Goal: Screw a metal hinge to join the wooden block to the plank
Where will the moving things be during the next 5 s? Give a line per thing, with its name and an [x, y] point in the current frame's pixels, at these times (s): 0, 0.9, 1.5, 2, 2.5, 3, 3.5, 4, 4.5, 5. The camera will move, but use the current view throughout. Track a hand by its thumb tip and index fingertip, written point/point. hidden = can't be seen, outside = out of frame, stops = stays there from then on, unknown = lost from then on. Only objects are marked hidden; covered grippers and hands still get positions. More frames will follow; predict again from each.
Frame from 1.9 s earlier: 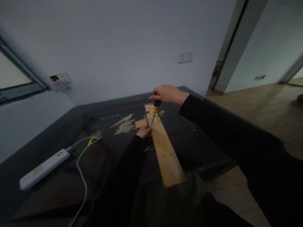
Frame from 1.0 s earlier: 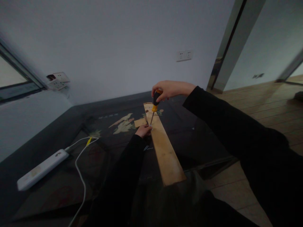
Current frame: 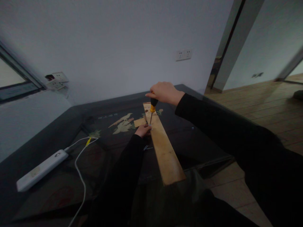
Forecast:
right hand: [147, 95]/[153, 95] [153, 99]/[151, 97] [151, 99]/[150, 97] [152, 100]/[149, 98] [151, 101]/[150, 97] [147, 95]/[154, 95] [147, 95]/[153, 95] [151, 97]/[152, 96] [152, 99]/[150, 98] [151, 101]/[149, 98]

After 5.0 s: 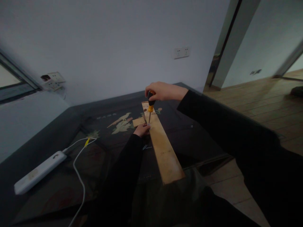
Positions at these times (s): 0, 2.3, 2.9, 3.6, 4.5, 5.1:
yellow and black screwdriver: [151, 108] [151, 109] [151, 109] [151, 109] [152, 109] [174, 105]
right hand: [148, 100]/[146, 97] [146, 100]/[147, 96] [145, 100]/[148, 95] [148, 100]/[149, 98] [147, 100]/[148, 97] [178, 95]/[180, 94]

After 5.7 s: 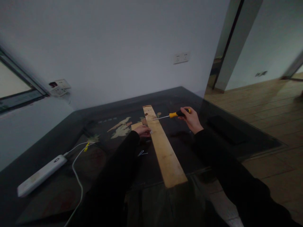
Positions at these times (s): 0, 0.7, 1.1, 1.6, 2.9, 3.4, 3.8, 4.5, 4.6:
small metal screw: hidden hidden hidden hidden [144, 143] [148, 127] [148, 127] [151, 130] [151, 129]
left hand: [151, 130]/[152, 130] [153, 131]/[152, 130] [153, 132]/[151, 130] [152, 131]/[150, 129] [143, 154]/[143, 154] [148, 127]/[147, 127] [149, 128]/[147, 126] [152, 131]/[151, 129] [152, 131]/[151, 129]

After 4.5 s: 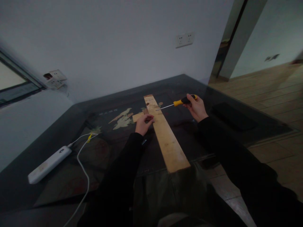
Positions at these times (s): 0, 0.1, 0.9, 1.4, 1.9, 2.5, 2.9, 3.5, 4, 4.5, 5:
yellow and black screwdriver: [178, 103] [178, 102] [172, 106] [165, 103] [152, 101] stops
left hand: [154, 120]/[153, 118] [154, 120]/[153, 118] [154, 120]/[153, 117] [154, 120]/[153, 117] [154, 120]/[153, 117] [149, 119]/[146, 117] [153, 119]/[149, 117] stops
right hand: [187, 94]/[189, 97] [188, 93]/[189, 96] [182, 96]/[183, 96] [168, 92]/[171, 87] [149, 93]/[148, 85] [147, 94]/[147, 88] [147, 95]/[146, 90] [146, 95]/[144, 90] [144, 89]/[147, 87] [141, 89]/[147, 84] [143, 90]/[148, 87]

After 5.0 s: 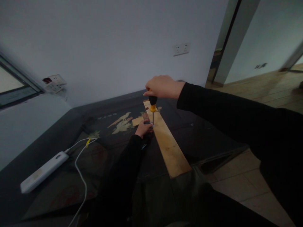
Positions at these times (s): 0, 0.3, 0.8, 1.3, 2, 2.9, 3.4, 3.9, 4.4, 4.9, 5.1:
right hand: [145, 96]/[149, 93] [147, 101]/[147, 96] [146, 99]/[147, 94] [144, 98]/[147, 93] [148, 100]/[147, 95] [146, 94]/[151, 92] [151, 99]/[148, 97] [149, 101]/[148, 96] [147, 97]/[152, 92] [147, 96]/[153, 94] [152, 101]/[152, 97]

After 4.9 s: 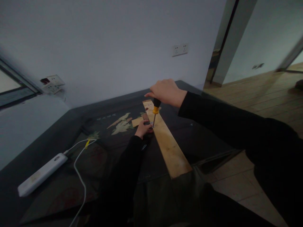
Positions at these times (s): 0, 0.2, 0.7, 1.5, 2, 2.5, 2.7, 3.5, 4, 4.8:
right hand: [147, 96]/[153, 94] [152, 101]/[152, 98] [149, 100]/[151, 95] [155, 100]/[154, 98] [157, 104]/[153, 101] [156, 108]/[153, 103] [156, 106]/[153, 103] [159, 101]/[157, 96] [161, 102]/[158, 98] [148, 105]/[146, 101]

